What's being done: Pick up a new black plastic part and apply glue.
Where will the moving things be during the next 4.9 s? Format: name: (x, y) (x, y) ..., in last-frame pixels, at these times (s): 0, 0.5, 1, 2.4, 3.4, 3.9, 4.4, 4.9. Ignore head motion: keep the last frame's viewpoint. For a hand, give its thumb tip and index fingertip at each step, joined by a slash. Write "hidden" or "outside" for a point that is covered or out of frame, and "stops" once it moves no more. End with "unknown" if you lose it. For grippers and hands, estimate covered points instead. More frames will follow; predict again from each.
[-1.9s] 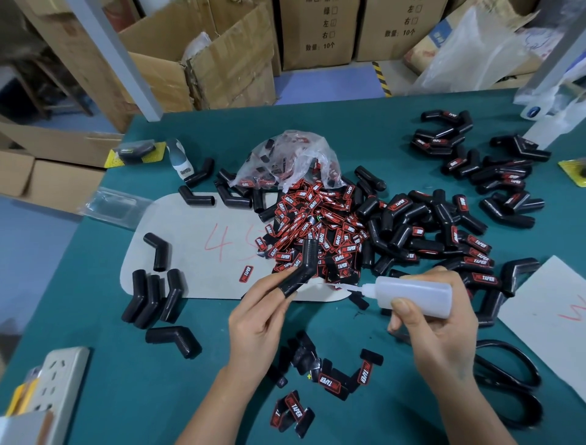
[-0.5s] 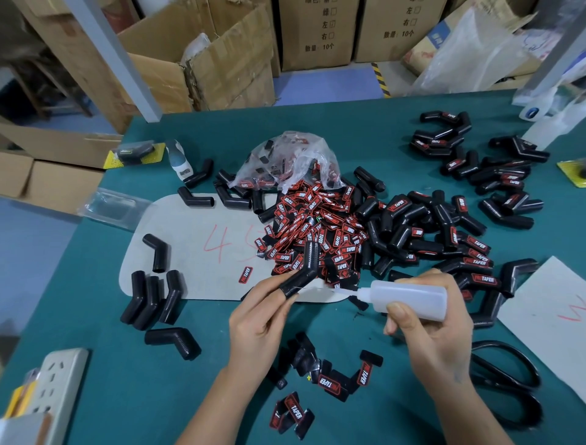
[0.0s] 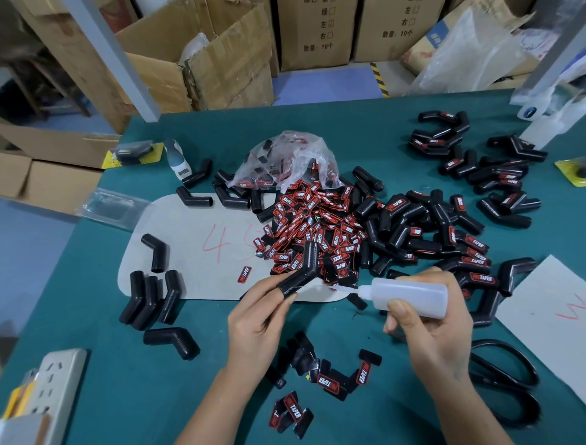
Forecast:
black plastic elbow sleeve: (306, 272) (306, 271) (305, 272) (307, 272) (307, 273) (305, 272) (287, 274) (281, 281)
white glue squeeze bottle: (407, 297) (409, 295) (408, 296) (407, 296) (406, 296) (417, 289) (384, 279) (389, 281)
left hand: (288, 289)/(294, 282) (285, 291)/(291, 286) (285, 291)/(291, 285) (286, 292)/(292, 286) (286, 292)/(293, 285) (287, 290)/(294, 282) (263, 277)/(274, 271) (273, 283)/(269, 270)
right hand: (393, 299)/(404, 287) (394, 294)/(405, 284) (393, 296)/(404, 285) (390, 297)/(404, 285) (391, 297)/(403, 286) (405, 285)/(415, 278) (371, 285)/(378, 268) (377, 284)/(386, 272)

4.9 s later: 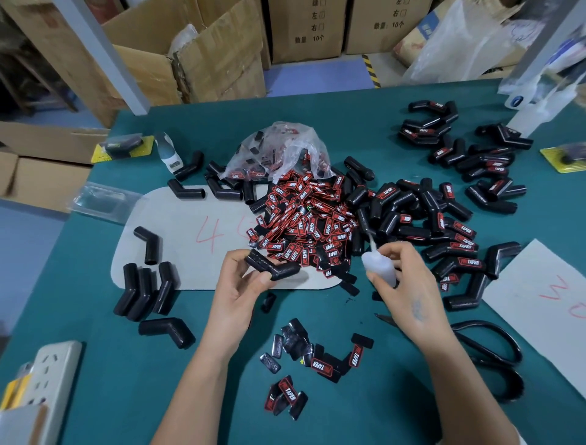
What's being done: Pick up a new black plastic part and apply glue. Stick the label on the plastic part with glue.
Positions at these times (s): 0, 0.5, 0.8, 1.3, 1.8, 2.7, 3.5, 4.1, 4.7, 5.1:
black plastic elbow sleeve: (274, 269) (262, 267) (268, 273) (267, 267) (270, 268) (275, 270) (275, 269) (283, 276) stops
red and black label: hidden hidden hidden (308, 273) (310, 280) (309, 280) (317, 274) (308, 279) (305, 283) (303, 285)
left hand: (266, 271)/(262, 258) (254, 263)/(242, 229) (257, 266)/(262, 240) (268, 274)/(258, 237) (272, 271)/(263, 239) (275, 271)/(277, 244) (273, 273)/(270, 258) (277, 273)/(268, 233) (276, 275)/(281, 260) (275, 272)/(279, 253)
right hand: (369, 270)/(377, 257) (406, 274)/(410, 268) (331, 268)/(322, 250) (313, 277)/(313, 276) (311, 286)/(311, 272) (312, 279)/(310, 280) (318, 271)/(316, 266) (309, 277)/(311, 277) (304, 281)/(308, 280) (304, 282)/(307, 283)

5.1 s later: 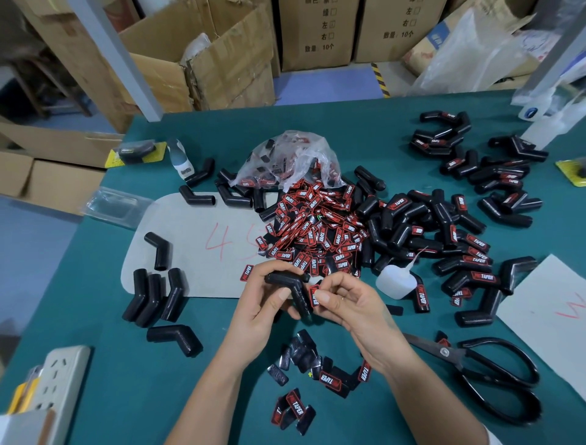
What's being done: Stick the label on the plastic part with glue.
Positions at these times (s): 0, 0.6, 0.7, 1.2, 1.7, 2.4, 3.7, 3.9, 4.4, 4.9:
black plastic elbow sleeve: (294, 284) (296, 285) (296, 286) (297, 286) (297, 286) (297, 285) (295, 283) (286, 277) (279, 276) (294, 286)
red and black label: (314, 296) (310, 301) (310, 301) (307, 301) (307, 300) (307, 299) (306, 296) (299, 290) (296, 282) (311, 287)
left hand: (285, 283)/(290, 263) (292, 289)/(297, 265) (293, 288)/(296, 264) (294, 291)/(297, 265) (295, 292)/(299, 264) (298, 294)/(301, 265) (296, 294)/(293, 260) (288, 288)/(270, 249) (283, 279)/(256, 243) (304, 290)/(297, 265)
right hand: (315, 294)/(317, 294) (309, 300)/(313, 298) (308, 300)/(312, 298) (306, 300)/(311, 299) (307, 299)/(312, 298) (308, 300)/(311, 299) (308, 298)/(313, 295) (316, 288)/(316, 294) (313, 290)/(305, 284) (315, 293)/(314, 291)

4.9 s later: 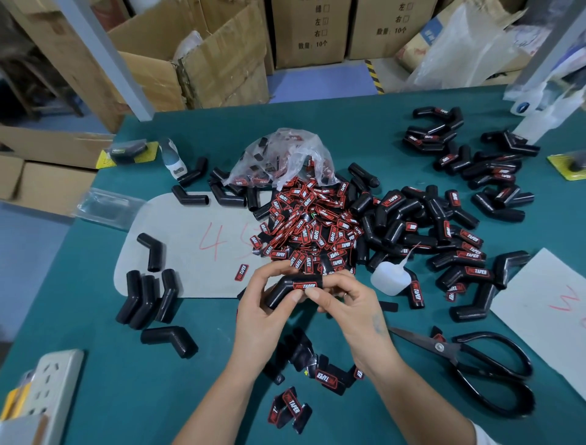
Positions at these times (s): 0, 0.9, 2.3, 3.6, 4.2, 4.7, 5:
left hand: (299, 289)/(291, 264) (298, 290)/(300, 272) (302, 293)/(302, 273) (297, 294)/(292, 283) stops
right hand: (309, 292)/(309, 290) (310, 294)/(311, 293) (304, 293)/(301, 296) (305, 291)/(303, 294) (307, 293)/(302, 295) (312, 285)/(308, 299) (320, 277)/(312, 297)

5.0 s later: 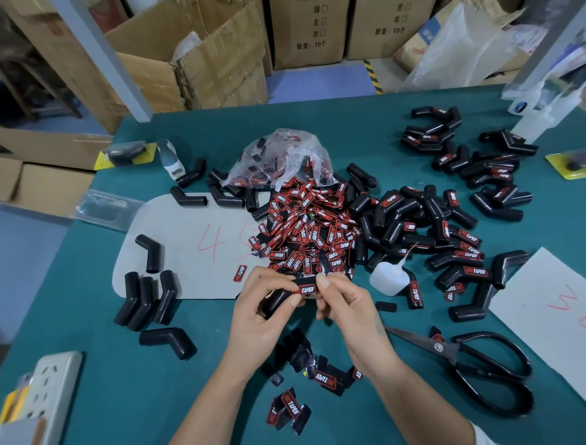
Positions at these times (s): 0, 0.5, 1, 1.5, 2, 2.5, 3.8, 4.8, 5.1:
right hand: (318, 278)/(311, 297) (306, 290)/(303, 282) (309, 288)/(308, 277) (309, 290)/(308, 280) (306, 289)/(303, 282) (307, 290)/(309, 284) (312, 284)/(304, 275) (312, 287)/(304, 264) (312, 285)/(305, 266)

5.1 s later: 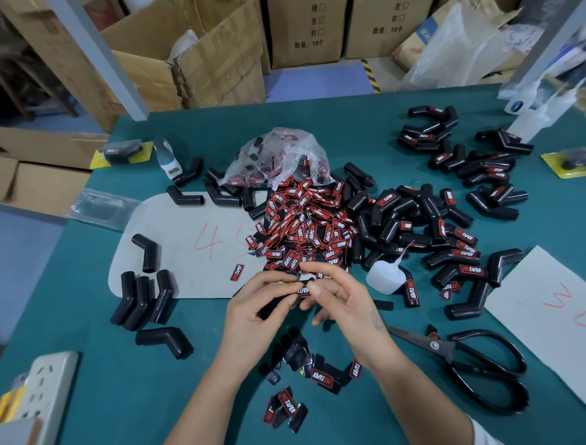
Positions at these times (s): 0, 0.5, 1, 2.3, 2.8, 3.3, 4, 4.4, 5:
left hand: (291, 293)/(301, 282) (297, 296)/(304, 285) (299, 294)/(302, 282) (297, 293)/(292, 268) (297, 292)/(292, 273) (294, 290)/(294, 284) (296, 296)/(288, 278) (296, 293)/(295, 281) (290, 291)/(302, 279)
right hand: (308, 284)/(301, 265) (314, 282)/(307, 271) (314, 282)/(309, 271) (305, 289)/(307, 260) (310, 287)/(307, 259) (310, 285)/(308, 259) (300, 296)/(304, 264) (303, 293)/(308, 261) (306, 290)/(305, 258)

